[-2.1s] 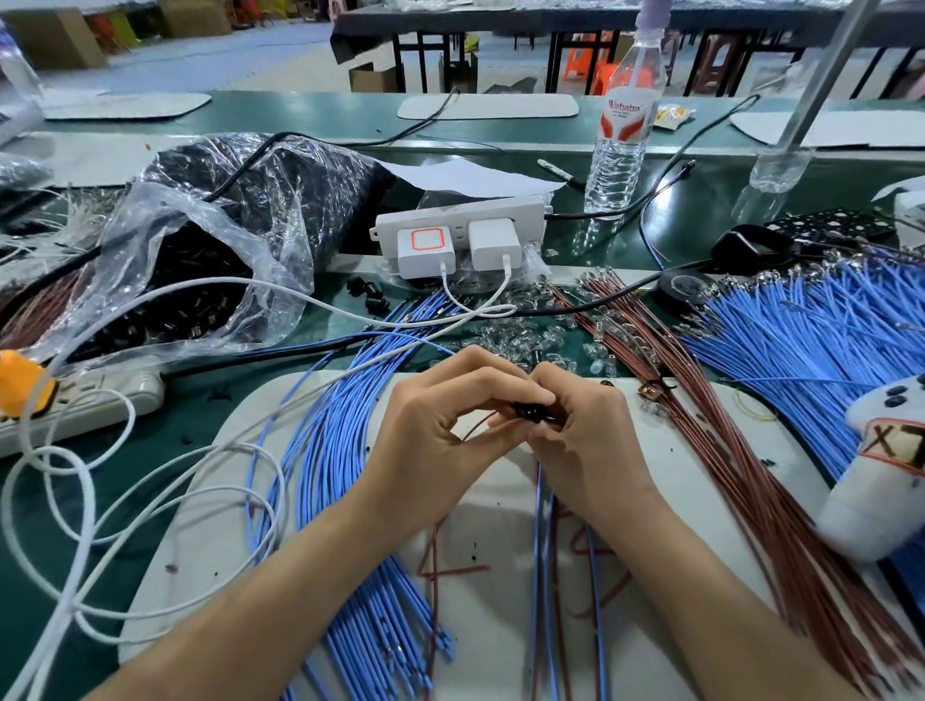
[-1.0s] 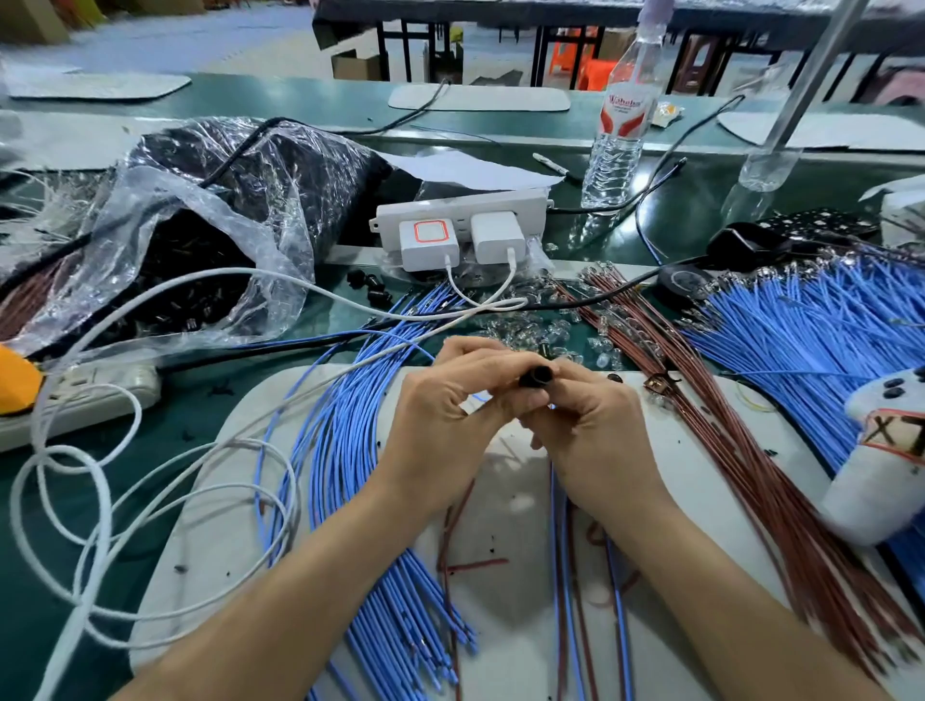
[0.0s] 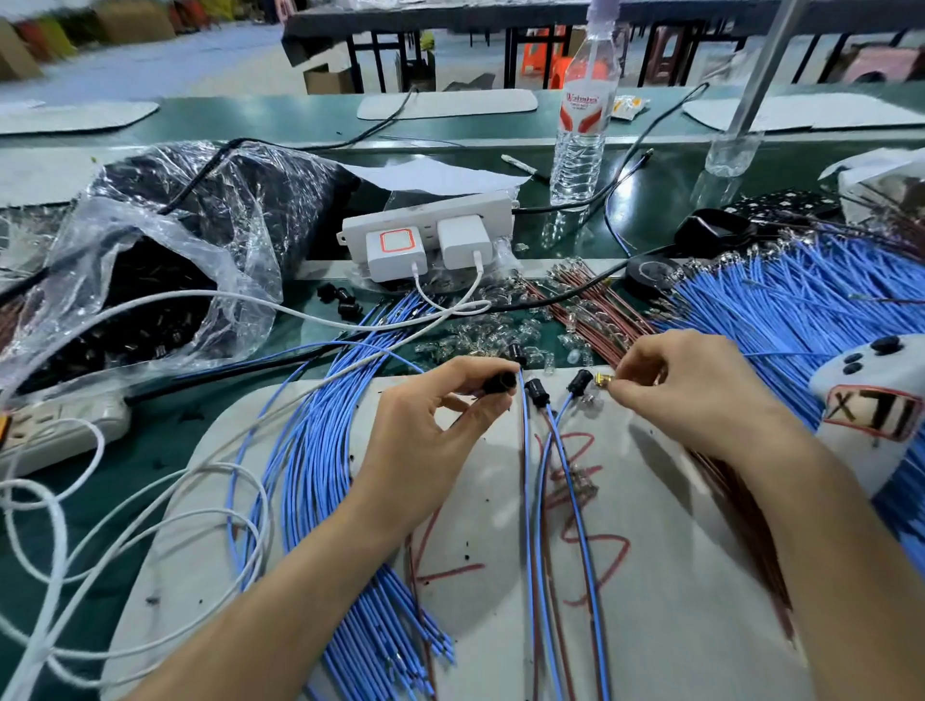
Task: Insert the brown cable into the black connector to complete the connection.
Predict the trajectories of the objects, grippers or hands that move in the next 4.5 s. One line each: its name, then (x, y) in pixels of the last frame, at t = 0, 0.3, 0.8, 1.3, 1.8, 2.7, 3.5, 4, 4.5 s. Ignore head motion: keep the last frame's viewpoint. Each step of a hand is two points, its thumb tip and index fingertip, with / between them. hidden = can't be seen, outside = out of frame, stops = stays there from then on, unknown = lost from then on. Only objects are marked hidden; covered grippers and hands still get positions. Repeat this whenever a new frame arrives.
black connector with blue and brown wires: (499, 382) (503, 385) (508, 390) (510, 390) (517, 393) (509, 393) (506, 370) (513, 378) (703, 266)
left hand: (506, 397)/(523, 365) (510, 398)/(528, 366) (507, 402)/(532, 369) (513, 403)/(533, 370) (526, 403)/(534, 363) (515, 405)/(520, 369) (508, 381)/(514, 345) (506, 386)/(534, 361) (480, 384)/(505, 351)
right hand: (602, 388)/(614, 390) (582, 399)/(583, 394) (549, 366)/(542, 354) (535, 383)/(540, 372) (551, 383)/(541, 374) (533, 379)/(532, 378) (529, 349)/(530, 358) (533, 360)/(476, 375) (715, 250)/(681, 259)

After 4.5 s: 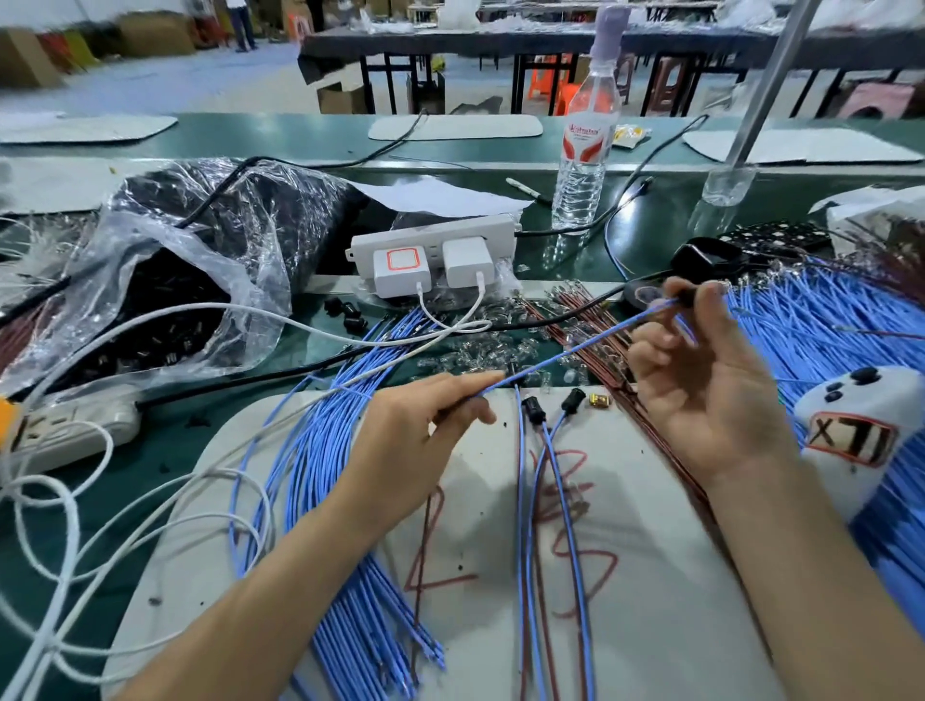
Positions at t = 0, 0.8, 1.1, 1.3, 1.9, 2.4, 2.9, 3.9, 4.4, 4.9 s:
black connector with blue and brown wires: (682, 299) (596, 392) stops
single blue wire: hidden hidden hidden hidden hidden hidden (419, 404) (629, 336) (636, 361) (522, 414)
left hand: (478, 399)/(503, 369) (402, 391)/(404, 364) (359, 380)/(375, 354) (323, 373)/(335, 353) (333, 365)/(342, 366) (327, 368)/(352, 315) (366, 381)/(395, 391) (433, 371)/(447, 366) (508, 407)/(508, 351) (489, 387)/(512, 366)
right hand: (700, 281)/(669, 288) (572, 370)/(578, 368) (561, 371)/(559, 371) (556, 376)/(552, 375) (554, 378)/(549, 379) (523, 390)/(514, 387) (505, 400)/(503, 391) (864, 324)/(855, 324) (716, 286)/(695, 290) (510, 386)/(491, 417)

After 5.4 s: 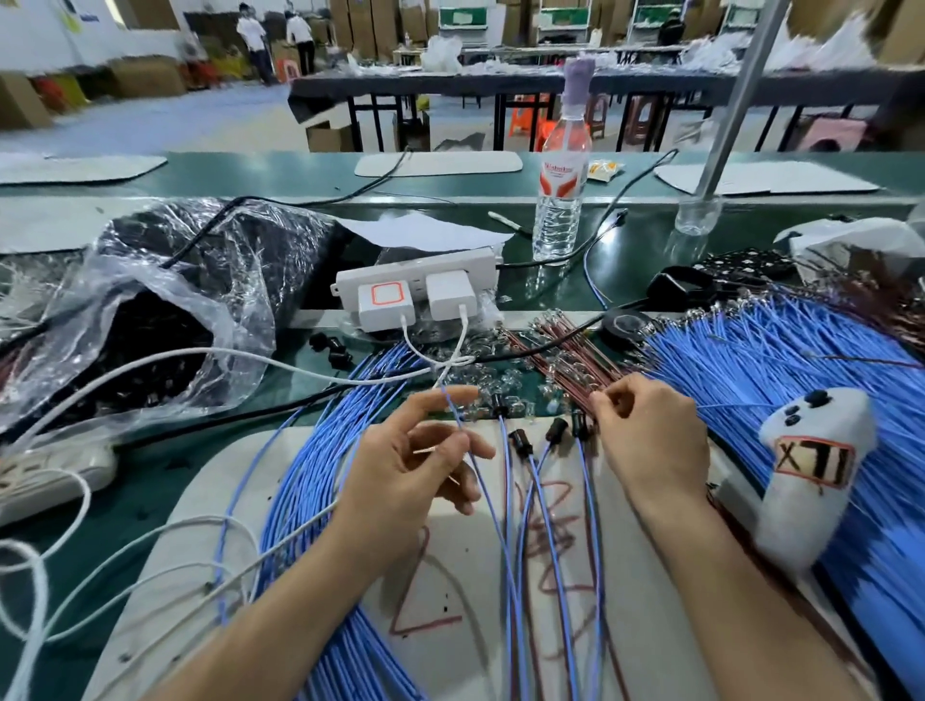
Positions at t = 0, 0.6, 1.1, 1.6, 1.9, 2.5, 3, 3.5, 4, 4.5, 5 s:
single blue wire: (488, 506) (508, 489) (479, 511) (489, 485) (484, 486) (485, 490) (498, 492) (512, 500) (551, 568) (570, 610) (572, 593)
single brown wire: hidden (629, 399) (461, 433) (478, 453) (502, 468) (508, 466) (505, 480) (623, 467) (620, 473) (627, 467) (629, 468)
left hand: (467, 439)/(481, 415) (467, 426)/(486, 427) (424, 403)/(439, 366) (414, 389)/(424, 361) (422, 397)/(414, 359) (429, 405)/(423, 406) (469, 427)/(468, 407) (458, 431)/(455, 423) (401, 403)/(406, 392) (351, 357)/(355, 339) (335, 356)/(337, 334)
right hand: (596, 389)/(605, 400) (651, 358)/(654, 362) (474, 433)/(480, 442) (505, 464)/(535, 470) (533, 406)/(515, 370) (535, 394)/(534, 378) (464, 422)/(469, 420) (461, 439)/(467, 418) (461, 452)/(468, 447) (472, 463)/(463, 426) (465, 459)/(461, 434)

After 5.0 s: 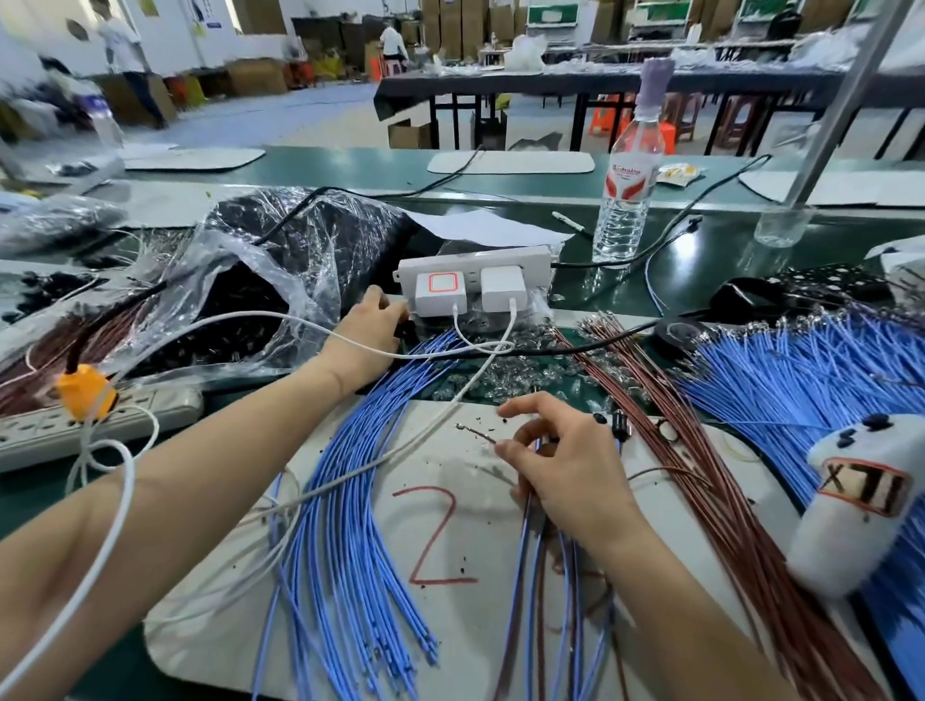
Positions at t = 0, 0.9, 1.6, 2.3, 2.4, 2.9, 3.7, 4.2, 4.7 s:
single blue wire: (585, 578) (569, 491) (567, 465) (463, 312) (572, 343) (603, 304) (650, 343) (643, 364) (641, 379)
single brown wire: (658, 468) (545, 367) (585, 466) (457, 312) (578, 349) (602, 286) (653, 355) (663, 336) (655, 333)
left hand: (391, 336)/(394, 316) (536, 387)/(547, 385) (564, 359)/(561, 356) (372, 195)/(363, 205) (413, 239)/(414, 226) (534, 397)/(546, 357) (527, 394)/(529, 362) (525, 399)/(533, 373) (535, 411)/(544, 384)
right hand: (496, 440)/(496, 416) (555, 378)/(579, 385) (548, 381)/(541, 386) (542, 389)/(546, 425) (574, 368)/(572, 400) (585, 371)/(581, 365) (605, 357)/(607, 371) (582, 349)/(588, 369) (571, 359)/(580, 378)

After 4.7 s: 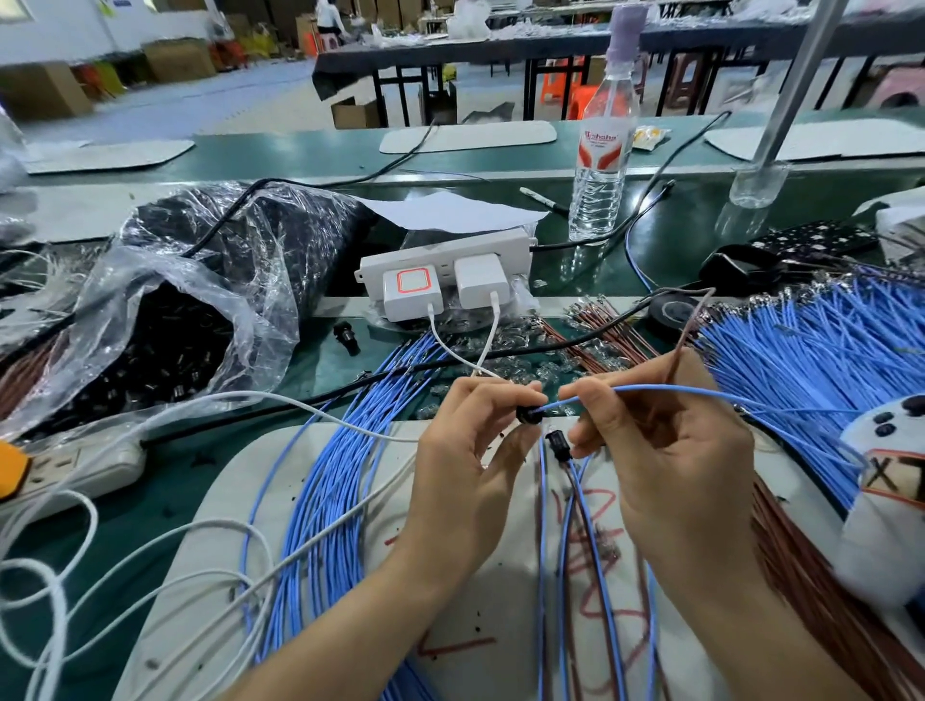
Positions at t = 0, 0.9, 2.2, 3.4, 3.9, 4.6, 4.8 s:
single blue wire: (665, 387) (662, 394) (510, 359) (450, 362) (459, 367) (442, 367) (447, 368)
single brown wire: (684, 335) (604, 342) (676, 315) (520, 359) (522, 359) (523, 364) (531, 361)
black connector: (528, 413) (552, 426) (612, 366) (527, 415) stops
left hand: (538, 428)/(548, 400) (559, 432)/(539, 429) (469, 383)/(468, 402) (515, 418)/(520, 397) (514, 412)/(530, 393) (514, 418)/(527, 396) (525, 424)/(541, 368)
right hand: (583, 374)/(594, 394) (547, 401)/(562, 420) (626, 355)/(627, 339) (515, 428)/(520, 403) (509, 432)/(518, 406) (514, 427)/(525, 407) (523, 409)/(528, 403)

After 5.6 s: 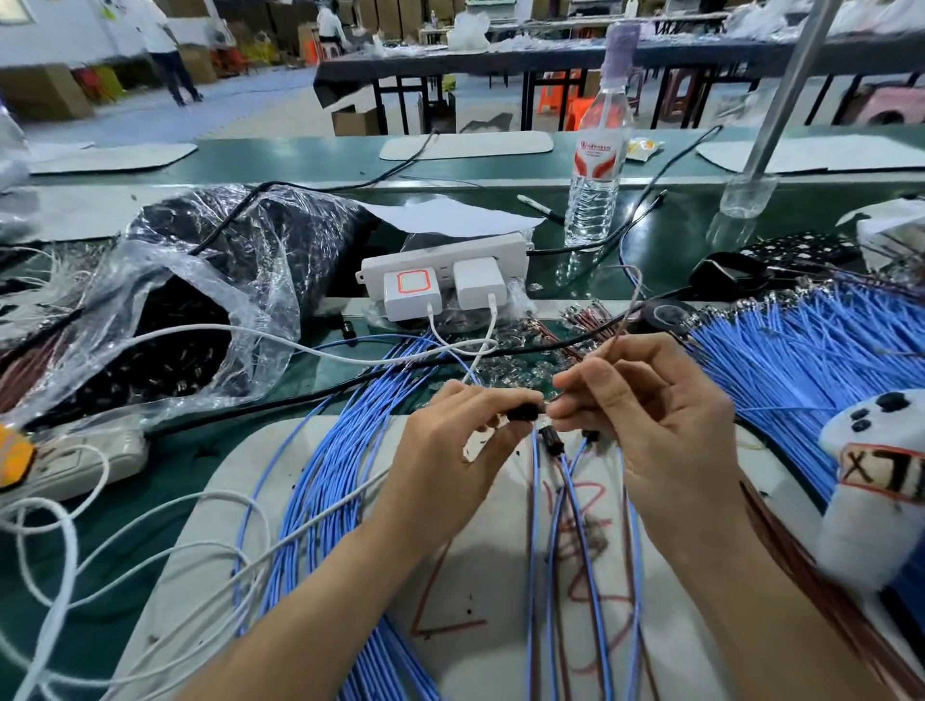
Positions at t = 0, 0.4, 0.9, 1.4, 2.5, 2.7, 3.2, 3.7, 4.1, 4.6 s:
single blue wire: (455, 358) (450, 359) (440, 364) (436, 360) (440, 372) (481, 419) (439, 367) stops
single brown wire: (624, 315) (607, 332) (611, 340) (582, 361) (503, 353) (472, 505) (520, 554) (518, 547) (520, 550) (506, 549)
black connector: (523, 412) (526, 415) (524, 418) (517, 412) (514, 400) (454, 359) (529, 400) (532, 415) stops
left hand: (526, 418)/(537, 388) (534, 416)/(540, 388) (530, 420)/(535, 395) (524, 415)/(529, 390) (512, 403)/(543, 382) (456, 367)/(483, 349) (532, 419)/(536, 389) (546, 421)/(547, 391) (552, 430)/(555, 398) (549, 434)/(550, 403)
right hand: (593, 359)/(590, 366) (577, 369)/(578, 378) (581, 370)/(581, 378) (525, 414)/(536, 406) (512, 445)/(508, 472) (482, 604)/(511, 625) (519, 425)/(522, 435) (517, 431)/(517, 435) (530, 431)/(529, 440) (530, 435)/(535, 442)

